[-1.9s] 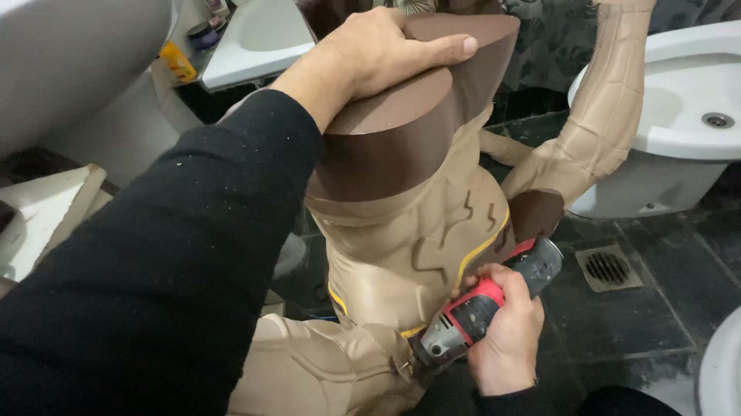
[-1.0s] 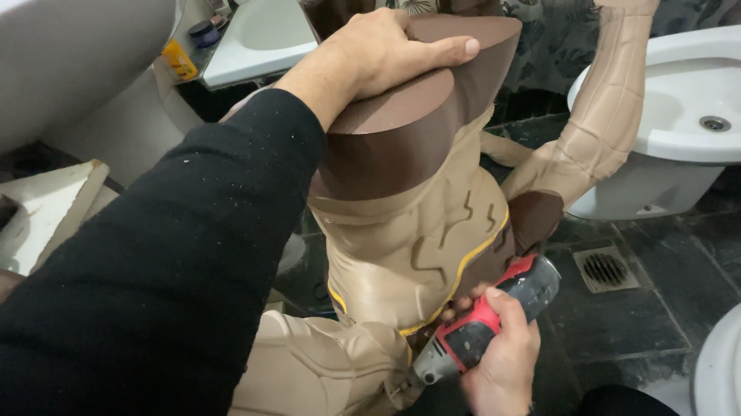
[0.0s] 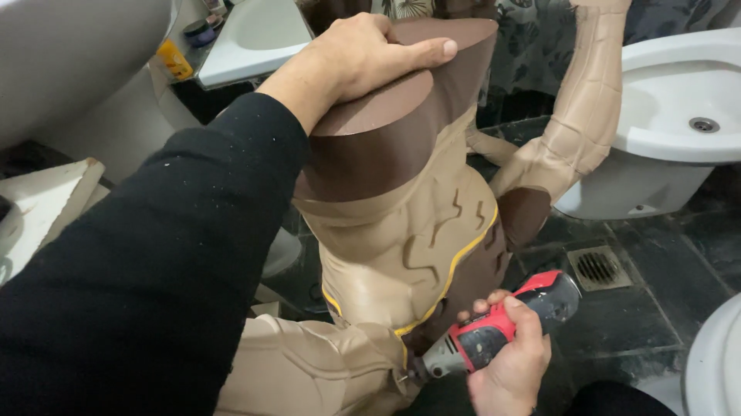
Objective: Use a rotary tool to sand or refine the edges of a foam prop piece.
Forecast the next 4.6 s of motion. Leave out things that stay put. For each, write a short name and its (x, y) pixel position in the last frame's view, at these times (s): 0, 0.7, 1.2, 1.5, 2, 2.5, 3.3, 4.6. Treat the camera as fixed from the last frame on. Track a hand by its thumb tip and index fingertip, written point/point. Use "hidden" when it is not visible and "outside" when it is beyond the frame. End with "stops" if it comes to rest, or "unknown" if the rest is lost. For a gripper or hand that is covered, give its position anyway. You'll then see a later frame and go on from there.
red and black rotary tool: (498, 328) (505, 335) (511, 337) (508, 337) (506, 338) (504, 341) (502, 346) (512, 356)
left hand: (447, 55)/(391, 39) (438, 55)/(385, 40) (428, 54)/(374, 49) (425, 55)/(371, 44) (425, 51)/(371, 45) (424, 53)/(372, 31) (414, 49)/(365, 48) (413, 45)/(362, 40)
right hand: (514, 302)/(499, 301) (518, 311)/(508, 313) (526, 313)/(514, 313) (522, 312)/(511, 313) (519, 313)/(509, 315) (517, 316)/(508, 319) (516, 321)/(503, 326) (530, 335)/(514, 331)

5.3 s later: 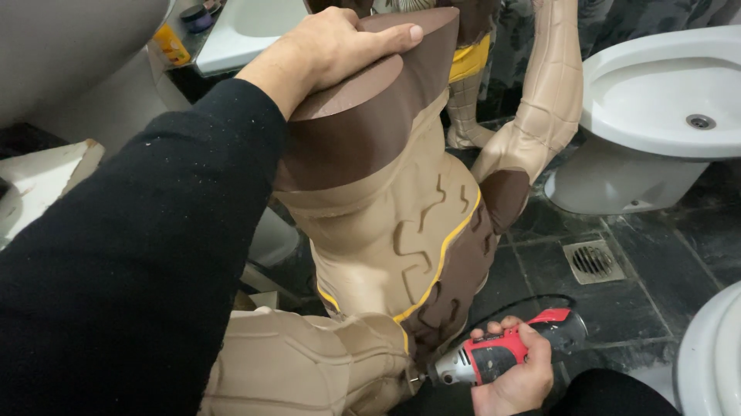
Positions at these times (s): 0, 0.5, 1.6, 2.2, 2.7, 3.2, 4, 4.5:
red and black rotary tool: (509, 349) (499, 353) (485, 354) (545, 347) (642, 336) (472, 286) (466, 282) (476, 289)
left hand: (413, 39)/(359, 31) (410, 40)/(362, 25) (411, 41)/(400, 31) (408, 38)/(372, 22) (403, 48)/(342, 34) stops
right hand: (529, 327)/(510, 325) (519, 333)/(503, 329) (498, 330)/(486, 326) unknown

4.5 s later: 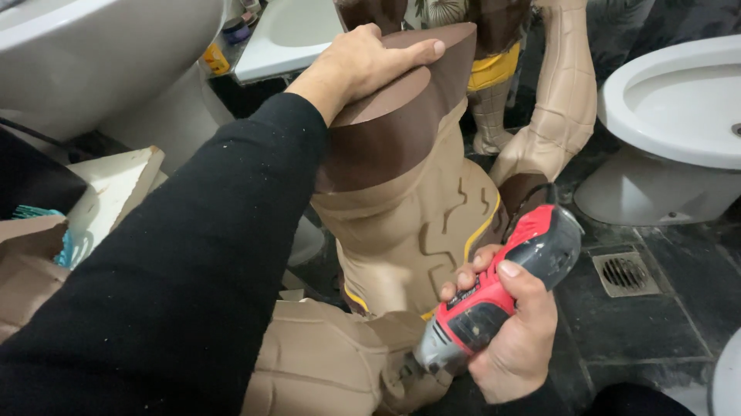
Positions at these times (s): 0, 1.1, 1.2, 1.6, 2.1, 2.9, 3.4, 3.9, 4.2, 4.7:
red and black rotary tool: (500, 289) (521, 324) (524, 327) (520, 345) (507, 286) (506, 263) (515, 262) (503, 255) (493, 250) (482, 244)
tan and brown foam torso prop with arms: (404, 207) (404, 206) (406, 207) (405, 207) (406, 208) (409, 206) (423, 205) stops
left hand: (435, 53)/(376, 44) (435, 51)/(377, 43) (436, 52)/(377, 44) (435, 52)/(376, 43) (437, 53)/(383, 44) (451, 54)/(392, 68) (418, 97)/(414, 85) (430, 89)/(401, 112) (430, 89)/(401, 110) (427, 102)/(413, 91)
right hand: (510, 268)/(486, 264) (541, 316)/(518, 294) (543, 322)/(519, 300) (540, 340)/(528, 299) (521, 268)/(496, 262) (504, 250)/(495, 235) (502, 261)/(502, 236) (488, 252)/(492, 228) (477, 243)/(475, 226) (463, 237)/(473, 218)

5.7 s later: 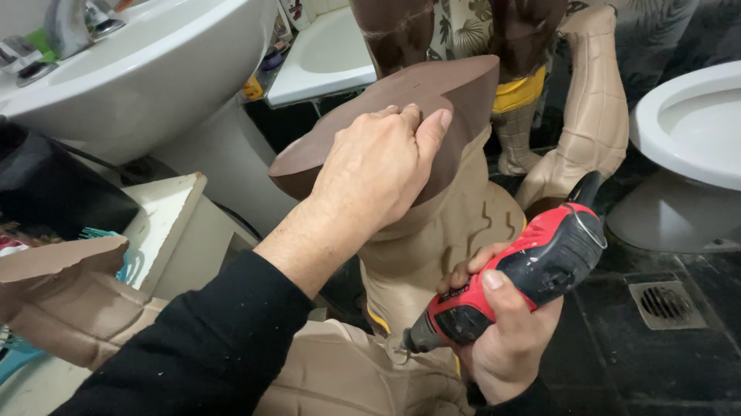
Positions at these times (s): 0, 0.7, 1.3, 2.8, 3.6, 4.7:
red and black rotary tool: (509, 280) (491, 267) (480, 259) (477, 262) (472, 264) (491, 284)
left hand: (431, 138)/(427, 117) (430, 135)/(428, 114) (441, 123)/(414, 135) (441, 122)/(413, 138) (432, 124)/(410, 134) (433, 121)/(407, 137)
right hand: (493, 279)/(490, 255) (476, 261)/(486, 246) (463, 254)/(462, 241) (463, 249)/(465, 235) (469, 229)/(469, 231) (489, 251)/(483, 253)

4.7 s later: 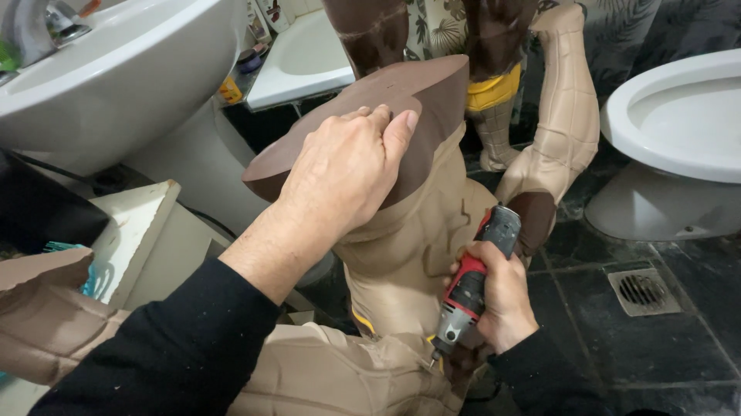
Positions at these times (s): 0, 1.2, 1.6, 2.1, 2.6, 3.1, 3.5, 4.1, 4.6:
red and black rotary tool: (475, 277) (491, 293) (497, 301) (525, 318) (539, 367) (535, 370) (528, 374) (534, 382) (522, 386)
left hand: (406, 119)/(383, 135) (406, 117)/(384, 135) (406, 123)/(385, 132) (408, 134)/(396, 124) (395, 220)/(367, 137) (380, 222)/(368, 138) (376, 217)/(366, 135) stops
right hand: (471, 245)/(467, 247) (491, 261)/(486, 259) (496, 274)/(488, 273) (525, 300)/(513, 296) (536, 359)/(529, 340) (534, 367)/(523, 344) (524, 375)/(513, 352) (528, 382)/(517, 356) (510, 386)/(500, 364)

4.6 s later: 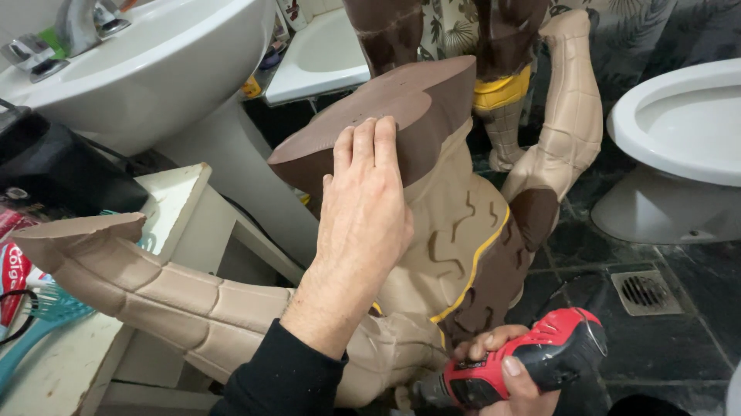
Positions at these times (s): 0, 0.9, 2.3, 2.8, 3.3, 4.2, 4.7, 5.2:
red and black rotary tool: (521, 363) (555, 320) (536, 347) (533, 353) (536, 356) (532, 358) (528, 359) (520, 364)
right hand: (509, 362)/(501, 343) (562, 302)/(552, 297) (538, 345)/(531, 323) (535, 353)/(523, 329) (532, 357)/(523, 333) (525, 361)/(518, 333) (520, 364)/(512, 336) (507, 372)/(498, 343)

